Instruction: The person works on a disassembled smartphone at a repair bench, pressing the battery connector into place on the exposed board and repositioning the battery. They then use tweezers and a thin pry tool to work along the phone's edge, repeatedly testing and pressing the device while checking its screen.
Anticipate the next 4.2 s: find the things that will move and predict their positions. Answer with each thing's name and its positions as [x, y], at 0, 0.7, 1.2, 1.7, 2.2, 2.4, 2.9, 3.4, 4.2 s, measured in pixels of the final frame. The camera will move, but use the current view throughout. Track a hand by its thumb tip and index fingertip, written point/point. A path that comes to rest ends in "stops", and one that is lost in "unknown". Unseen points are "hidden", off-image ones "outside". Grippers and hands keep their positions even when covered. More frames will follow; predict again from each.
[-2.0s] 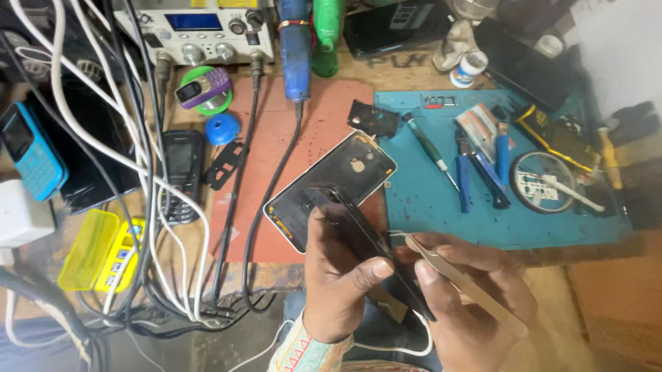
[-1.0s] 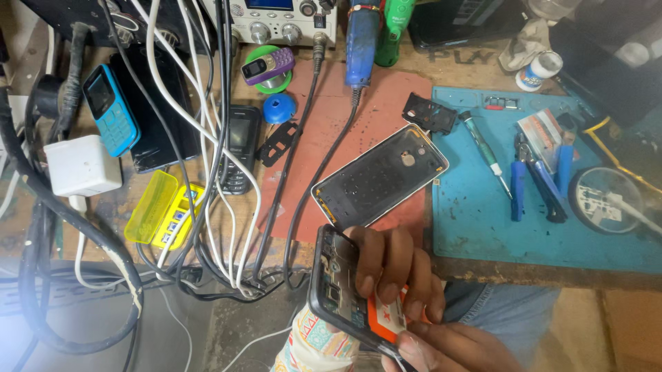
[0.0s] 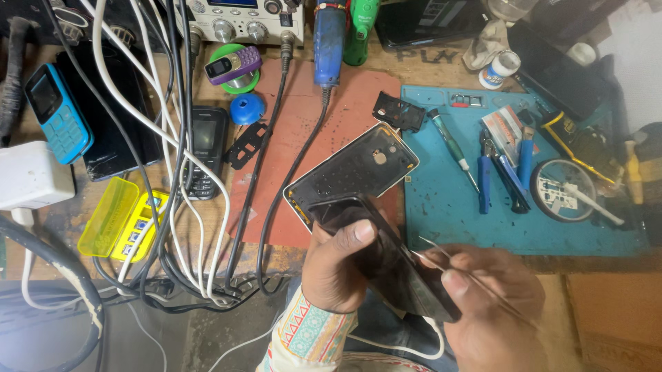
black smartphone with orange battery: [385, 258] [384, 207] [389, 215] [389, 227] [422, 234] [421, 233] [413, 239] [408, 246] [413, 237]
curved metal tweezers: [478, 281] [479, 214] [482, 226] [496, 239] [550, 284] [545, 286] [537, 281] [531, 300] [533, 304]
phone back cover with white rim: [351, 179] [352, 158] stops
white charging cable: [403, 350] [419, 332] [423, 340] [422, 363] [471, 332] [473, 316] [472, 322] [467, 356] [469, 370]
left hand: [367, 228]/[370, 201] [363, 164]/[370, 132] [367, 177]/[372, 142] [374, 188]/[368, 150] [404, 197]/[403, 177] [406, 197]/[406, 177] [399, 203]/[393, 182] [393, 215]/[391, 188] [394, 197]/[394, 167]
right hand: [453, 278]/[459, 260] [448, 205]/[451, 195] [451, 216]/[457, 208] [478, 227]/[478, 219] [526, 265]/[521, 243] [527, 262]/[509, 243] [530, 255]/[502, 242] [522, 276]/[501, 256] [516, 273]/[497, 255]

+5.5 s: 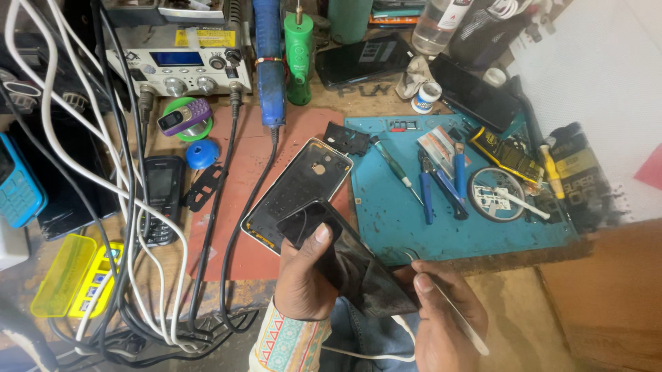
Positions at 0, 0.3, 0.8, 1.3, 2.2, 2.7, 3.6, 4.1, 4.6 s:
black smartphone with orange battery: [350, 260] [347, 263] [364, 246] [369, 233] [355, 251] [351, 234] [356, 223] stops
curved metal tweezers: [448, 302] [441, 310] [447, 302] [436, 308] [380, 269] [375, 281] [373, 263] stops
white charging cable: [381, 356] [377, 357] [382, 365] [373, 347] [258, 307] [275, 275] [285, 258] [288, 256] [294, 260]
left hand: [323, 230]/[324, 199] [325, 235]/[327, 217] [293, 221]/[345, 195] [334, 242]/[355, 196] [331, 246]/[365, 185] [335, 247]/[348, 179] [337, 227]/[359, 174] [338, 229]/[354, 173] [343, 231]/[377, 197]
right hand: [421, 284]/[420, 268] [401, 294]/[410, 273] [401, 281]/[416, 261] [399, 280]/[417, 265] [380, 276]/[382, 258] [387, 285]/[379, 273] [383, 275]/[373, 259] [375, 275]/[366, 256] [373, 274]/[371, 255]

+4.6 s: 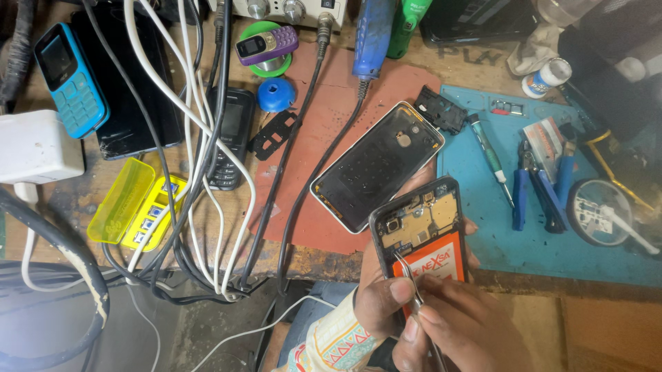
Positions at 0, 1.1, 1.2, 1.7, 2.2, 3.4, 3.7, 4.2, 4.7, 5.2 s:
black smartphone with orange battery: [424, 263] [447, 284] [473, 273] [512, 269] [488, 285] [480, 284] [481, 285] [479, 284] [503, 281] [513, 262]
curved metal tweezers: [420, 308] [487, 329] [521, 322] [568, 292] [548, 311] [523, 312] [526, 313] [526, 309] [547, 264] [548, 233]
white charging cable: [308, 298] [297, 329] [296, 326] [309, 316] [332, 334] [344, 330] [345, 331] [344, 335] [311, 351] [316, 338]
left hand: [402, 282]/[459, 223] [450, 301]/[444, 192] [500, 315]/[444, 184] [550, 335]/[462, 183] [490, 284]/[470, 185] [459, 283]/[465, 188] [460, 283]/[467, 189] [461, 288]/[461, 185] [528, 292]/[480, 183] [562, 260]/[487, 165]
right hand: [417, 327]/[425, 306] [486, 337]/[498, 315] [514, 324]/[544, 309] [577, 318]/[575, 298] [543, 325]/[551, 306] [514, 309]/[537, 283] [513, 308]/[539, 280] [516, 303]/[529, 284] [561, 279]/[545, 260] [546, 264]/[557, 249]

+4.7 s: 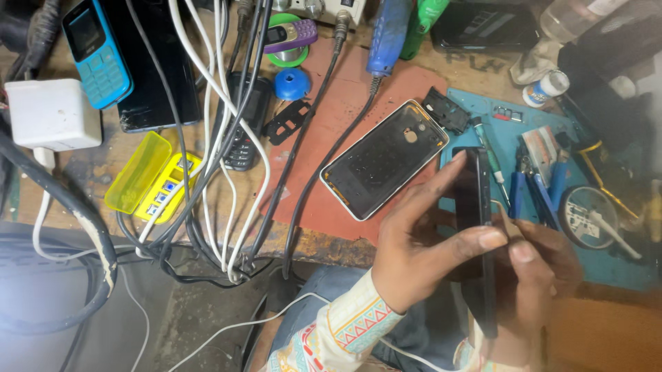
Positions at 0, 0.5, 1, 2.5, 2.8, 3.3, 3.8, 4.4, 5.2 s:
black smartphone with orange battery: [475, 238] [483, 221] [479, 228] [470, 256] [470, 257] [467, 255] [472, 265] [511, 234] [506, 241]
curved metal tweezers: [516, 240] [517, 212] [511, 212] [516, 286] [513, 284] [515, 285] [519, 289] [534, 209] [524, 213]
white charging cable: [310, 295] [316, 282] [321, 288] [347, 295] [344, 293] [344, 293] [343, 306] [332, 300] [335, 309]
left hand: [493, 243]/[461, 159] [519, 214]/[467, 144] [507, 228]/[465, 158] [459, 245]/[476, 174] [457, 245]/[479, 186] [454, 247]/[467, 173] [468, 256]/[463, 172] [553, 228]/[492, 152] [543, 235]/[487, 163]
right hand: [526, 251]/[514, 236] [515, 238]/[524, 225] [536, 231]/[519, 220] [498, 276]/[516, 256] [501, 274]/[518, 255] [501, 277]/[516, 259] [511, 282]/[527, 266] [556, 241]/[535, 224] [547, 237]/[521, 219]

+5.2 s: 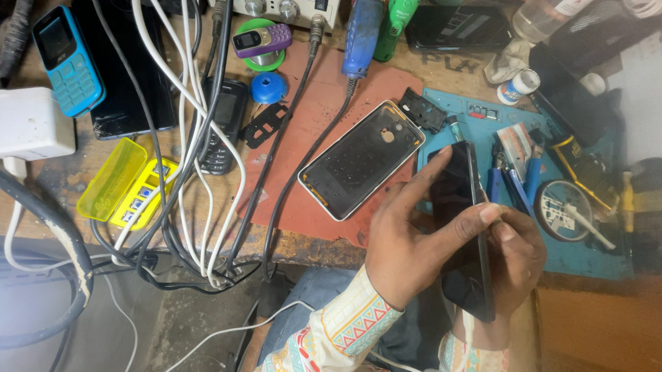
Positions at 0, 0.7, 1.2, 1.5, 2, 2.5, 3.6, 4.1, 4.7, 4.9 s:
black smartphone with orange battery: [460, 229] [424, 242] [422, 241] [421, 241] [418, 241] [411, 242] [451, 280] [464, 273] [386, 287] [388, 285]
curved metal tweezers: [488, 205] [476, 266] [472, 264] [468, 264] [462, 266] [452, 266] [521, 265] [545, 273] [504, 311] [501, 301]
white charging cable: [299, 303] [297, 299] [307, 294] [308, 293] [305, 294] [293, 300] [290, 325] [295, 323] [279, 366] [284, 360]
left hand: [490, 222]/[443, 156] [409, 211]/[448, 182] [400, 209]/[442, 193] [397, 206]/[442, 197] [394, 208]/[440, 182] [386, 210]/[435, 189] [467, 273]/[441, 179] [503, 293]/[421, 179] [393, 227]/[442, 277] [398, 222]/[442, 282]
right hand: [509, 226]/[486, 211] [464, 248]/[481, 230] [458, 252]/[483, 238] [448, 250]/[466, 241] [442, 255]/[462, 239] [425, 260]/[453, 235] [536, 284]/[528, 260] [551, 294]/[546, 274] [476, 303]/[500, 287] [477, 290]/[498, 280]

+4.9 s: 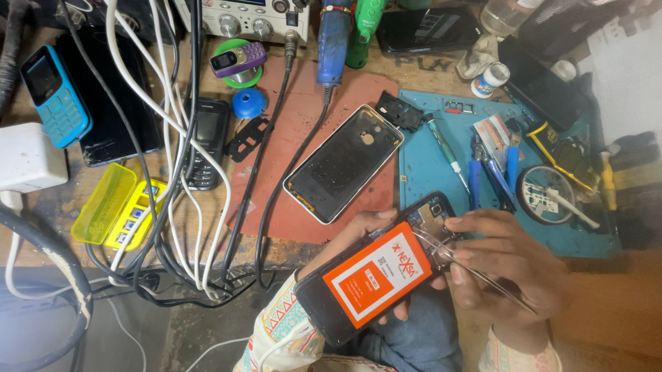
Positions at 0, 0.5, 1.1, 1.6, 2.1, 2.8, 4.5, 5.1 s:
black smartphone with orange battery: [376, 270] [384, 273] [378, 275] [380, 283] [438, 271] [400, 259] [380, 266] [385, 245]
curved metal tweezers: [475, 271] [479, 268] [478, 271] [471, 285] [533, 274] [516, 281] hidden [461, 284]
white charging cable: [283, 347] [288, 350] [284, 352] [228, 365] [273, 325] [280, 325] hidden [417, 318]
left hand: [381, 211]/[426, 262] [387, 217]/[428, 270] [383, 219]/[426, 266] [390, 226]/[420, 287] [479, 292]/[398, 191] [439, 251]/[380, 167] [356, 254]/[376, 194] [386, 211]/[386, 199]
right hand: [454, 264]/[470, 251] [456, 263]/[472, 251] [452, 275]/[467, 250] [440, 286]/[454, 266] [526, 285]/[534, 269] [520, 293]/[516, 262] unknown

